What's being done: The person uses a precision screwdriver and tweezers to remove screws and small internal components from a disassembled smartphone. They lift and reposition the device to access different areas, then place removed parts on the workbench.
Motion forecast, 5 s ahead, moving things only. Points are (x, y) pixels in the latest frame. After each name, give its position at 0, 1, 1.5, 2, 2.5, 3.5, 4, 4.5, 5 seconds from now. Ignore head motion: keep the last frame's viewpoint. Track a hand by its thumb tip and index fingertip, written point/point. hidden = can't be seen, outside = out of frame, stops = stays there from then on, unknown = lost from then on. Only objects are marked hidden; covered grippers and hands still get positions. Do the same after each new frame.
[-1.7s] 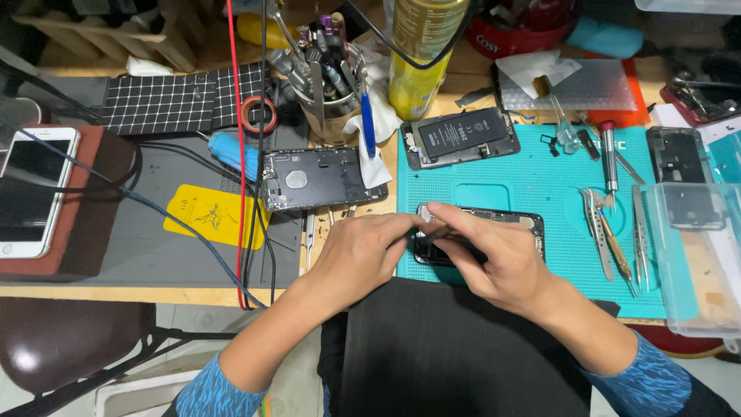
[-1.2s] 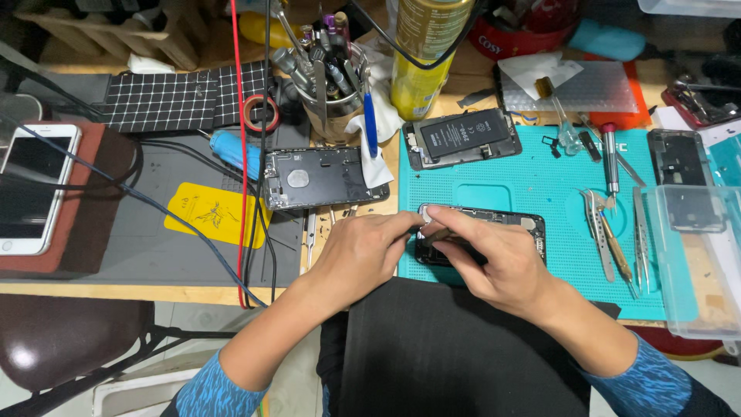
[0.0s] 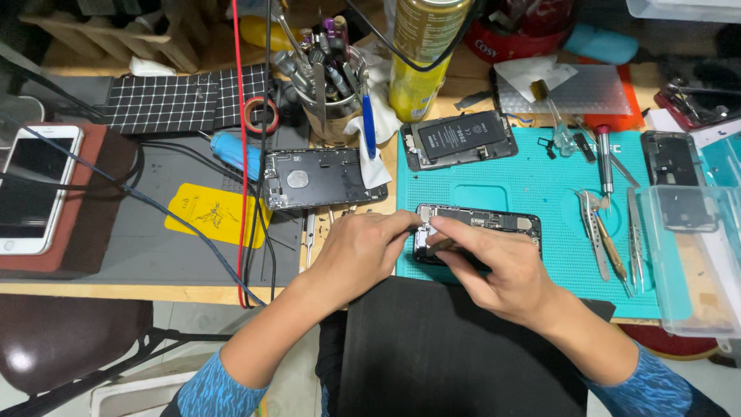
opened black smartphone chassis: (478, 236) (477, 239) (474, 205) (430, 169) (425, 180) (387, 170) (383, 170) (451, 163) (493, 172)
gold precision screwdriver: (438, 236) (519, 196) (552, 169) (556, 174) (547, 199) (503, 205) (502, 229) stops
curved silver tweezers: (595, 236) (595, 236) (595, 236) (595, 236) (595, 236) (595, 236) (610, 224) (623, 214) (729, 186)
left hand: (407, 234)/(414, 222) (416, 264)/(445, 190) (442, 198)/(411, 126) (446, 190)/(465, 172) (452, 204)/(456, 178) (416, 204)/(435, 159) (414, 207)/(424, 151) (475, 201)/(500, 168) (517, 224)/(544, 172)
right hand: (441, 255)/(435, 214) (498, 210)/(497, 211) (515, 183)/(509, 173) (509, 181)/(502, 165) (481, 215)/(504, 186) (484, 208)/(507, 209) (552, 199)/(567, 197) (578, 224)/(593, 218) (614, 197)/(637, 183)

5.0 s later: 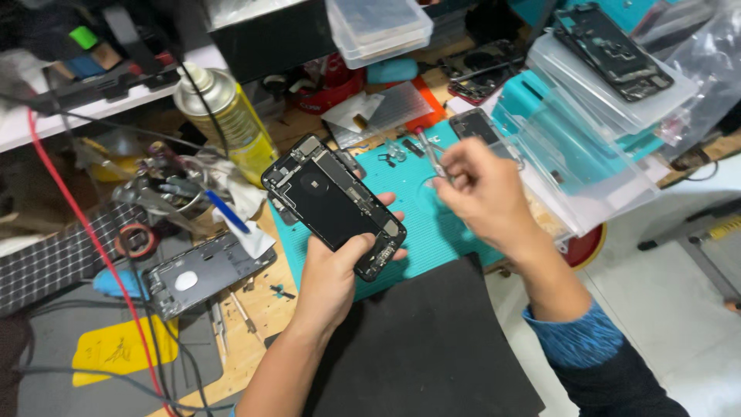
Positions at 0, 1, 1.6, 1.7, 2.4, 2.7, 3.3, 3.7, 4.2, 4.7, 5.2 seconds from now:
opened black smartphone chassis: (333, 206) (237, 261) (238, 254) (241, 257) (245, 270) (249, 274) (246, 280) (252, 280) (248, 277) stops
curved silver tweezers: (438, 162) (394, 214) (384, 234) (377, 236) (339, 266) (337, 270) (333, 269) (332, 268) (335, 261) (333, 266) (331, 271)
left hand: (369, 236)/(372, 188) (298, 268)/(258, 208) (213, 285)/(246, 199) (223, 299)/(252, 209) (306, 280)/(306, 237) (310, 284)/(315, 242) (309, 286)/(300, 237) (315, 287)/(296, 233) (309, 285)/(300, 235) (309, 280)/(307, 242) (303, 276)/(303, 250)
right hand: (434, 183)/(444, 166) (385, 219)/(365, 200) (392, 234)/(369, 212) (392, 239)/(370, 216) (353, 264)/(354, 244) (348, 269)/(349, 249) (348, 267)/(348, 250) (348, 267)/(347, 251) (349, 256)/(352, 242) (345, 261)/(348, 247) (343, 267)/(345, 253)

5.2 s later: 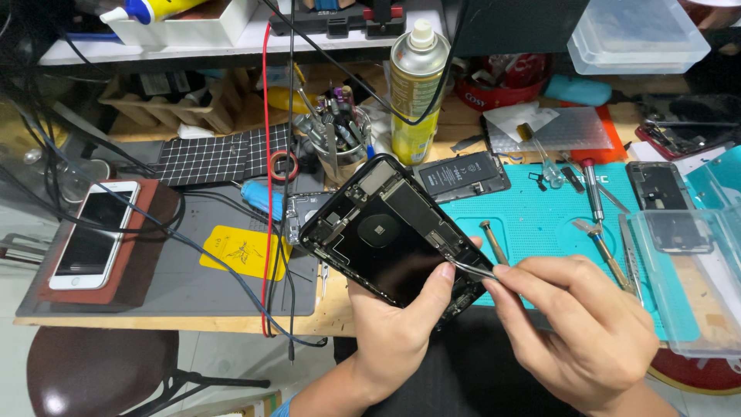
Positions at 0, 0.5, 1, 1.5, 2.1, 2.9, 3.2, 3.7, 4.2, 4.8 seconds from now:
opened black smartphone chassis: (396, 241) (395, 241) (394, 241) (391, 239) (388, 245) (397, 224) (402, 224) (406, 222) (407, 228) (406, 228)
curved silver tweezers: (493, 276) (496, 276) (510, 279) (491, 275) (489, 275) (494, 257) (506, 260) (512, 262) (499, 263) (498, 263)
left hand: (447, 266)/(459, 241) (445, 265)/(453, 247) (442, 266)/(446, 256) (438, 264)/(441, 257) (438, 267)/(445, 255) (442, 249)/(441, 238) (448, 248)/(444, 234) (450, 248)/(445, 233) (452, 256)/(451, 241) (452, 259)/(454, 246)
right hand: (493, 276)/(510, 264) (492, 276)/(508, 260) (491, 279)/(503, 259) (491, 275)/(511, 261) (488, 275)/(505, 261) (490, 259)/(503, 250) (495, 257)/(505, 248) (498, 258)/(511, 249) (502, 262)/(515, 254) (503, 262)/(515, 253)

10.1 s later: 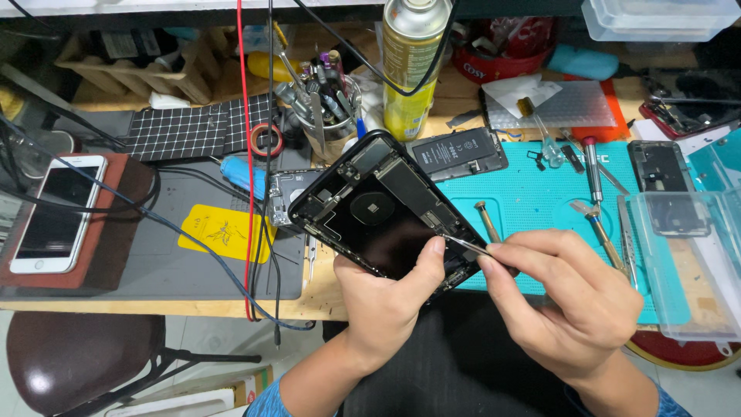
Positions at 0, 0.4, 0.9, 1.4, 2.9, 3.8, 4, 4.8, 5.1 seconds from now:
opened black smartphone chassis: (387, 217) (385, 220) (384, 217) (384, 215) (426, 218) (430, 219) (427, 221) (420, 217) (414, 218)
curved silver tweezers: (486, 253) (486, 256) (485, 251) (484, 246) (510, 257) (501, 264) (527, 247) (526, 253) (496, 254)
left hand: (440, 245)/(437, 229) (438, 249)/(438, 235) (437, 245)/(437, 231) (437, 240)/(439, 228) (449, 249)/(459, 245) (457, 259)/(461, 244) (457, 261)/(464, 252) (452, 251)/(456, 236) (451, 251)/(456, 244)
right hand: (488, 251)/(504, 242) (489, 253)/(505, 244) (487, 251)/(503, 241) (482, 246)/(500, 236) (472, 257)/(477, 236) (467, 248)/(471, 232) (470, 246)/(484, 234) (527, 261)/(511, 200) (500, 256)/(516, 239)

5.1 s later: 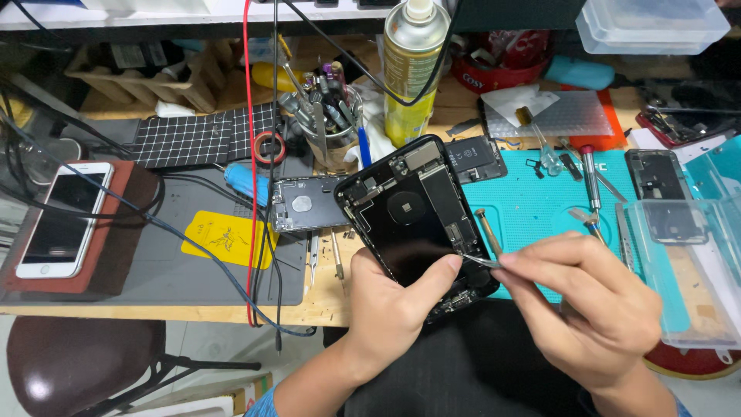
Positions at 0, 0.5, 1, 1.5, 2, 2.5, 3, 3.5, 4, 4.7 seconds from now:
right hand: (501, 267)/(517, 251) (496, 264)/(511, 253) (495, 262)/(509, 251) (494, 263)/(508, 252) (492, 266)/(506, 253) (492, 267)/(505, 253) (489, 267)/(502, 253) (488, 264)/(500, 252) (486, 268)/(500, 259) (487, 272)/(506, 267)

